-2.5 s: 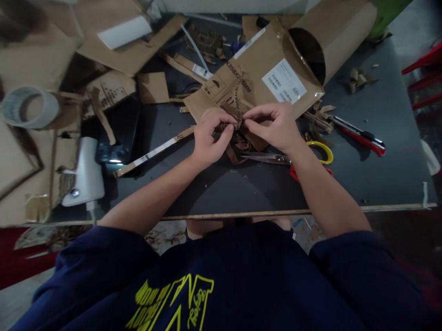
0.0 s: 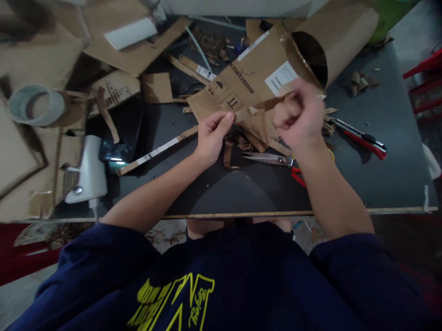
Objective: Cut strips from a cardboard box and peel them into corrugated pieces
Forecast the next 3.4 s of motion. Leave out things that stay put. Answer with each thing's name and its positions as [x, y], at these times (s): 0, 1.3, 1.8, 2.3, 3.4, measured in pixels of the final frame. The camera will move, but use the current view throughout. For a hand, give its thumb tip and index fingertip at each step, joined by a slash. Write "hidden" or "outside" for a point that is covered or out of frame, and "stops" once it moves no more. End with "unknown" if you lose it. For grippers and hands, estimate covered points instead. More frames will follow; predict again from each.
corrugated cardboard strip: [243, 114] [247, 111] [249, 107] [259, 114] [226, 108]
thin brown paper liner strip: hidden hidden [282, 86] [298, 89] [326, 71]
left hand: [229, 115]/[234, 124] [235, 117]/[235, 126] [234, 112]/[237, 122] [246, 120]/[247, 129] [215, 107]/[223, 117]
right hand: [310, 68]/[310, 96] [264, 90]/[267, 99] [297, 70]/[296, 89] [329, 70]/[316, 80] [343, 76]/[344, 73]

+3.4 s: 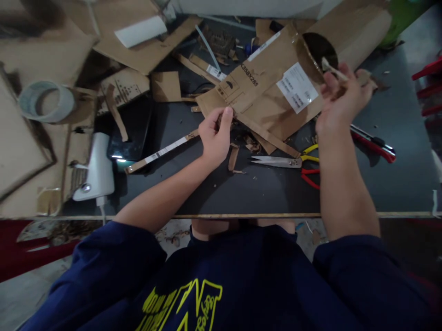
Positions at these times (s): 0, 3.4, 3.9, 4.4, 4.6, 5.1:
corrugated cardboard strip: [236, 109] [250, 107] [240, 105] [246, 99] stops
left hand: [227, 107]/[232, 117] [234, 105]/[237, 118] [242, 116]/[246, 118] [247, 123]/[249, 118] stops
right hand: [354, 77]/[354, 75] [298, 84]/[291, 84] [246, 117]/[241, 109] [256, 120]/[247, 115] [258, 119]/[248, 117] [258, 116]/[249, 120]

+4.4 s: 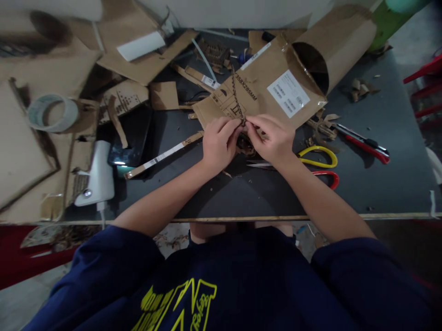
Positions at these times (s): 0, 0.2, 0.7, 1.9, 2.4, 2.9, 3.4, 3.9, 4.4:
corrugated cardboard strip: [239, 106] [239, 106] [238, 107] [253, 110] [253, 111] [248, 109] [241, 105] stops
right hand: [249, 126]/[241, 121] [250, 125]/[242, 123] [250, 122]/[243, 126] [247, 127]/[245, 132] [248, 127]/[244, 132] [241, 132]/[242, 117] [247, 128]/[240, 125] [247, 127]/[239, 122] [251, 128]/[243, 124]

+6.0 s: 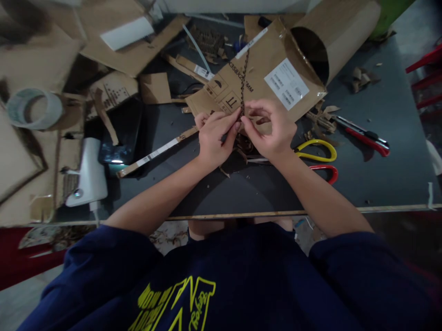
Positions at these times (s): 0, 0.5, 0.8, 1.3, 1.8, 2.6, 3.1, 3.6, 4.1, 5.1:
corrugated cardboard strip: [243, 94] [242, 95] [242, 96] [247, 98] [243, 97] [244, 98] [244, 99] [250, 98] [233, 97] [251, 101]
left hand: [238, 124]/[244, 113] [238, 123]/[245, 111] [238, 121]/[244, 111] [240, 123]/[247, 116] [240, 122]/[246, 113] [240, 123]/[246, 115] [240, 123]/[245, 117] [237, 122]/[243, 114] [245, 130]/[233, 103] [236, 126]/[243, 111]
right hand: [245, 121]/[243, 108] [249, 117]/[245, 112] [247, 118]/[241, 117] [249, 118]/[244, 120] [247, 119]/[241, 117] [245, 121]/[241, 117] [247, 120]/[243, 120] [247, 120]/[249, 111] [247, 119]/[240, 118] [241, 123]/[236, 123]

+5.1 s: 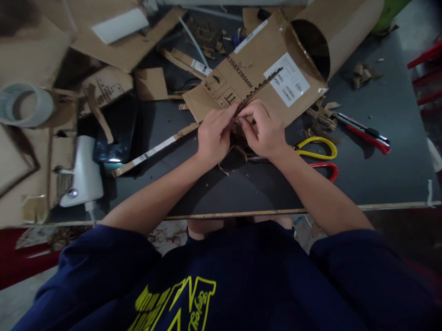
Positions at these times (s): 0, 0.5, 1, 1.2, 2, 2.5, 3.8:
corrugated cardboard strip: [250, 97] [259, 101] [249, 96] [246, 94] [238, 107] [243, 110] [237, 109]
right hand: [240, 119]/[235, 120] [244, 122]/[240, 119] [244, 120]/[240, 100] [243, 117]/[238, 113] [248, 114]/[241, 109] [252, 103]/[247, 108] [245, 113]/[239, 108]

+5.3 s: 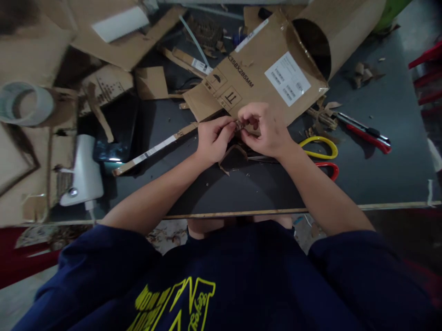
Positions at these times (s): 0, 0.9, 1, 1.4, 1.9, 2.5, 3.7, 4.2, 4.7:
corrugated cardboard strip: [239, 125] [236, 127] [236, 127] [235, 128] [236, 126] [242, 103] [242, 101] [235, 114] [228, 129]
left hand: [236, 120]/[238, 133] [235, 120]/[234, 136] [235, 119]/[232, 137] [237, 121]/[236, 135] [237, 118]/[236, 136] [236, 118]/[243, 118] [237, 123]/[241, 114] [235, 121]/[233, 123] [199, 107]/[209, 128]
right hand: [244, 131]/[238, 121] [241, 133]/[232, 122] [240, 133]/[234, 122] [244, 135]/[232, 126] [237, 132]/[232, 117] [243, 116]/[241, 111] [247, 119]/[239, 109] [241, 117]/[237, 110] [240, 135]/[232, 124]

